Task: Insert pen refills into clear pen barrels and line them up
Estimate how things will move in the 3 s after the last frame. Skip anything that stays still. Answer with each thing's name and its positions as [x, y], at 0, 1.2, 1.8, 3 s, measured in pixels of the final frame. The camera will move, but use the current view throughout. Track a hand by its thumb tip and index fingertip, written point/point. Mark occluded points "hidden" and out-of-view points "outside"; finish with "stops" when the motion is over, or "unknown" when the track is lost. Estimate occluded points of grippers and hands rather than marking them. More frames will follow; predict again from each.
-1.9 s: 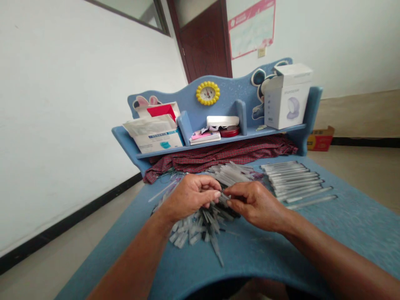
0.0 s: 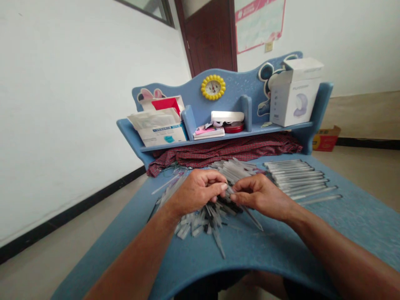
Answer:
clear pen barrel: [246, 211] [237, 191] [228, 187] [225, 191]
left hand: [227, 187]/[229, 189] [185, 227]/[182, 232] [198, 210]/[200, 212] [197, 198]/[202, 202]
right hand: [233, 199]/[239, 206] [240, 178]/[246, 182] [240, 180]/[242, 177] [233, 187]/[237, 187]

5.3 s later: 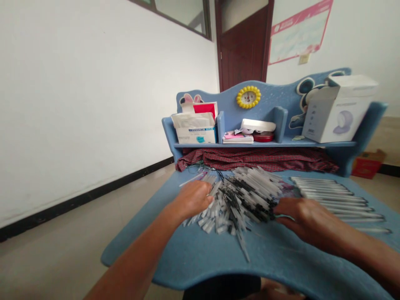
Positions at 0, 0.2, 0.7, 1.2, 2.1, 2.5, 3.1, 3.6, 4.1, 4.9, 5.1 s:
clear pen barrel: hidden hidden hidden hidden [222, 184] [225, 182] [227, 187] [232, 196] [239, 198] [241, 195] [244, 199]
thin black pen refill: hidden hidden hidden hidden [257, 192] [263, 173] [263, 177] [267, 180] [254, 190] hidden hidden
left hand: [212, 198]/[208, 202] [214, 194]/[212, 196] [216, 193]/[211, 196] [214, 192]/[211, 196] [225, 188]/[225, 188] [225, 189]/[227, 187] [226, 191]/[229, 190] [230, 200]/[232, 202] [237, 203]/[238, 203] [240, 203]/[239, 203] [243, 206]/[242, 207]
right hand: [279, 216]/[280, 223] [265, 206]/[267, 214] [263, 196]/[264, 201] [270, 193]/[271, 200] [263, 193]/[265, 201] [280, 172]/[282, 179] [284, 173]/[289, 181] [283, 170]/[290, 178] [260, 190]/[256, 193] [269, 198]/[273, 197] [265, 198]/[269, 198]

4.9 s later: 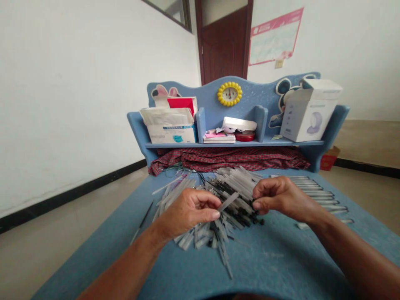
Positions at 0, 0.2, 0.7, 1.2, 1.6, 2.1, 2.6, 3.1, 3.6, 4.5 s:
clear pen barrel: [223, 206] [227, 210] [227, 213] [228, 213] [228, 213] [228, 216] [229, 218] [229, 219] [230, 219] [232, 213]
small black pen end cap: [253, 203] [249, 202] [246, 200] [245, 200] [244, 201] [242, 208] [245, 210] [244, 213] [245, 211] hidden
left hand: [222, 216]/[221, 214] [226, 220]/[225, 219] [226, 223]/[225, 221] [226, 222]/[225, 222] [226, 222]/[226, 222] [223, 226]/[223, 228] [226, 227]/[223, 229] [225, 229]/[224, 230] [225, 228]/[224, 229] [225, 221]/[226, 224]
right hand: [253, 205]/[257, 204] [249, 209]/[253, 206] [246, 205]/[247, 202] [246, 205]/[246, 202] [245, 205]/[244, 204] [242, 211]/[244, 215] [242, 215]/[241, 211] [241, 213]/[252, 225] [241, 212]/[252, 223] [242, 204]/[247, 210]

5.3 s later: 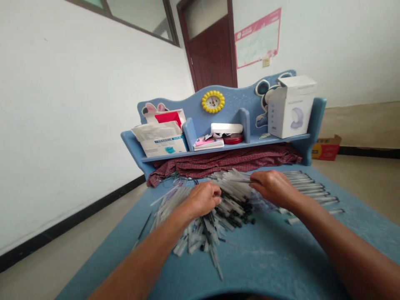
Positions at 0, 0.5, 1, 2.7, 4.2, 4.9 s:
clear pen barrel: [255, 183] [251, 196] [243, 204] [239, 195] hidden hidden
left hand: [218, 200]/[220, 200] [219, 202]/[220, 201] [219, 202]/[220, 201] [212, 181]/[208, 186] [218, 194]/[216, 200] [217, 195]/[215, 201]
right hand: [252, 184]/[254, 187] [252, 197]/[254, 202] [247, 205]/[249, 210] [233, 197]/[238, 199] unknown

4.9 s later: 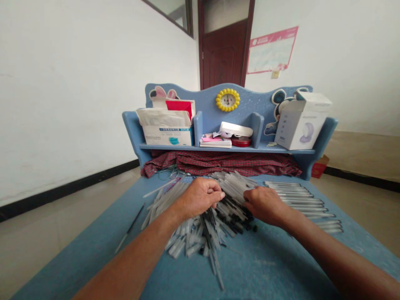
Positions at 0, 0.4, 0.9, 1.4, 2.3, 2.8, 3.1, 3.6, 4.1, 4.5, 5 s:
clear pen barrel: hidden [245, 202] [243, 184] [248, 182] [255, 191] [251, 195] [251, 196] [250, 200] [253, 198] [258, 193] [263, 205]
thin black pen refill: hidden hidden hidden [240, 200] [231, 179] [237, 182] [238, 183] [247, 190] [252, 195] hidden hidden
left hand: [225, 196]/[222, 202] [225, 196]/[221, 202] [224, 197]/[221, 203] [237, 209]/[241, 213] [212, 159]/[212, 158] [220, 165]/[221, 161] [220, 166]/[221, 161] [235, 182]/[238, 175] [247, 197]/[254, 195] [245, 207]/[245, 207] [251, 226]/[249, 230]
right hand: [247, 203]/[249, 204] [247, 204]/[251, 207] [256, 188]/[256, 188] [261, 185]/[259, 182] [254, 192]/[249, 178] [248, 198]/[244, 177] [248, 198]/[243, 176] [248, 200]/[241, 187] [249, 198]/[244, 184] [255, 190]/[249, 181] [255, 190]/[251, 182]

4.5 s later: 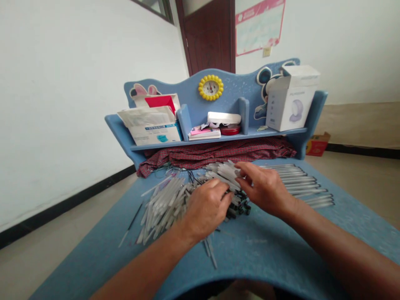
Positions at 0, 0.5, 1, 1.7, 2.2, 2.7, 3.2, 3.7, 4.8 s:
clear pen barrel: [244, 180] [251, 190] [250, 188] [242, 195] [239, 195] [239, 197] [238, 198] [239, 198] [240, 195]
small black pen end cap: hidden [244, 202] [240, 202] [221, 180] [225, 183] [227, 187] [226, 190] [227, 188] [228, 185]
left hand: [232, 194]/[233, 194] [241, 211]/[241, 215] [239, 207]/[241, 210] [222, 179]/[221, 176] [225, 183]/[225, 180] [226, 187]/[228, 183] [226, 192]/[227, 190] [227, 187]/[227, 190] [228, 184]/[226, 196]
right hand: [241, 177]/[234, 169] [243, 177]/[239, 170] [242, 177]/[241, 172] [231, 191]/[229, 191] [232, 191]/[225, 193] [231, 192]/[225, 194] [231, 195]/[230, 202] [231, 194]/[228, 201] [233, 195]/[234, 201]

